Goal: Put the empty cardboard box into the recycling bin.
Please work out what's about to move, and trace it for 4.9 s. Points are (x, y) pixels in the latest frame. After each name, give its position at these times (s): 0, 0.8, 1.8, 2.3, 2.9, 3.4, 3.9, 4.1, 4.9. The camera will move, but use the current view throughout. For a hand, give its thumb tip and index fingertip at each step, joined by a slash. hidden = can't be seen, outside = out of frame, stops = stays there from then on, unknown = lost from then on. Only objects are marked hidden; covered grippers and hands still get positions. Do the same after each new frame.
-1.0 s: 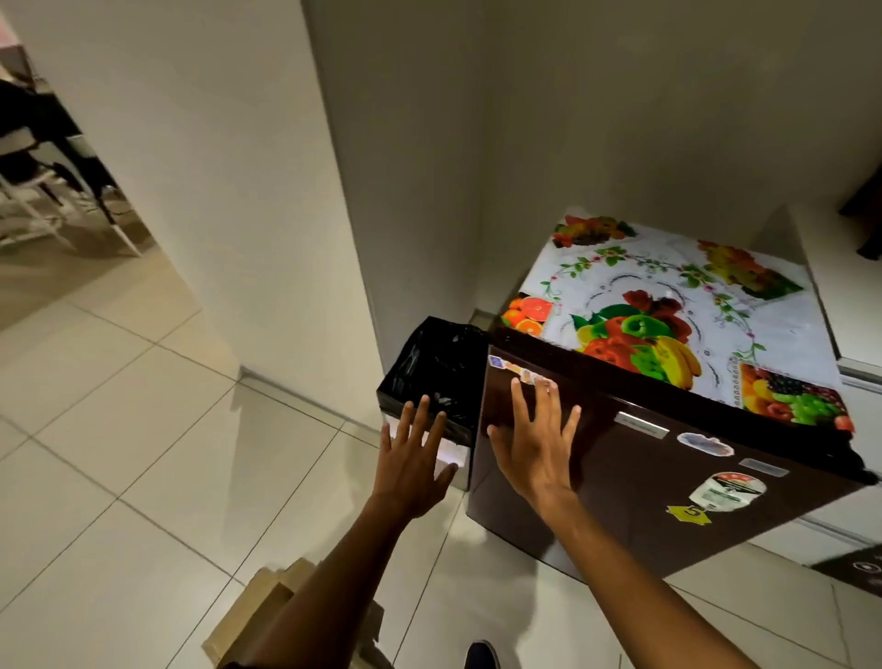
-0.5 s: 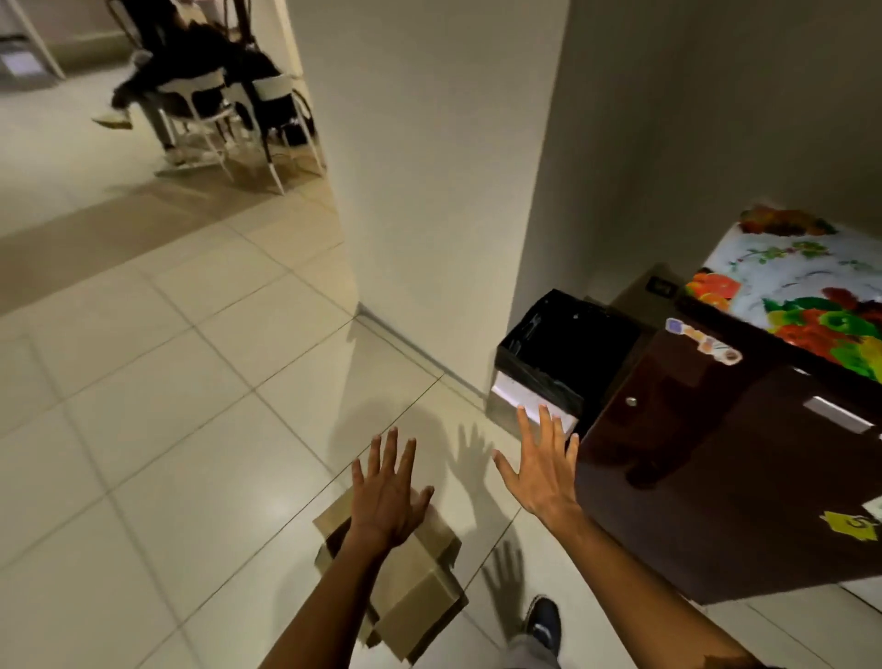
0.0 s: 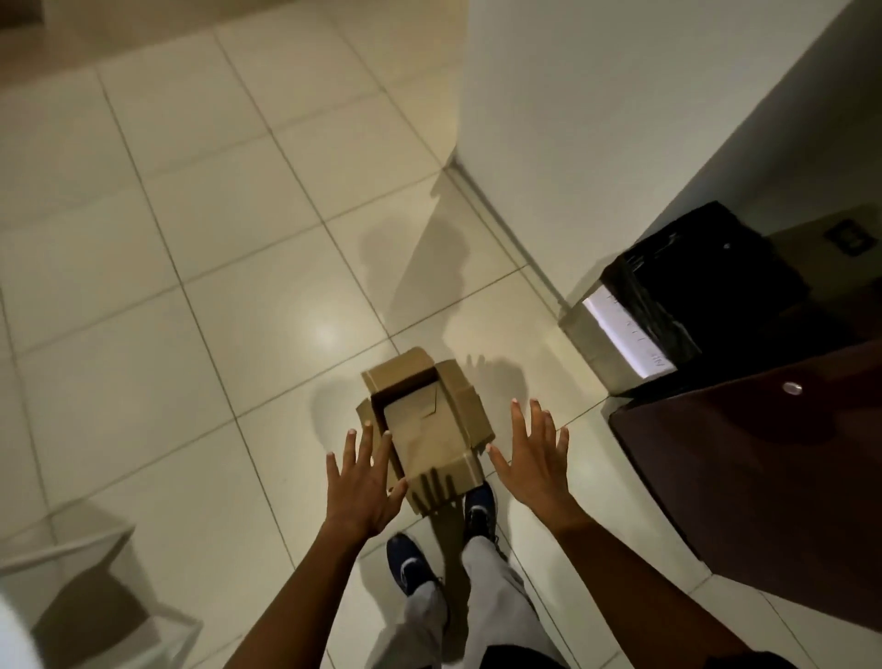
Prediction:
brown cardboard box: (425, 430) (425, 430) (432, 421) (431, 389) (454, 362) (537, 397) (606, 397) (626, 360) (704, 273)
left hand: (412, 476)/(386, 439) (411, 463)/(388, 448) (409, 456)/(398, 444) (390, 426)/(380, 406) (381, 409)/(380, 367) (446, 453)/(473, 400) (554, 420)/(591, 384) (597, 403)/(621, 358) (640, 263)/(578, 263)
right hand: (488, 448)/(516, 404) (458, 444)/(474, 421) (484, 447)/(485, 451) (495, 425)/(493, 432) (524, 394)/(512, 401) (564, 384)/(550, 404) (626, 362)/(622, 380) (645, 351)/(640, 354) (775, 265)/(773, 261)

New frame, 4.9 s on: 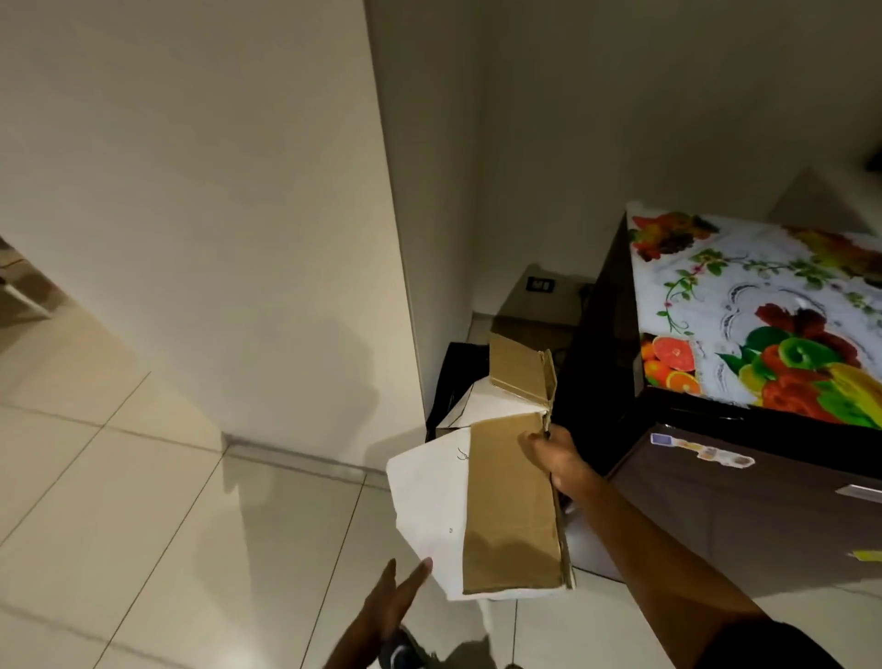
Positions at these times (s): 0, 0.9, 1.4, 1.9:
brown cardboard box: (489, 483) (497, 412) (502, 385) (496, 364)
left hand: (437, 554)/(391, 562) (469, 440)/(456, 464) (486, 402)/(483, 411) (507, 377)/(502, 379)
right hand: (525, 438)/(522, 433) (521, 377)/(525, 382) (522, 364)/(537, 365) (536, 360)/(541, 365)

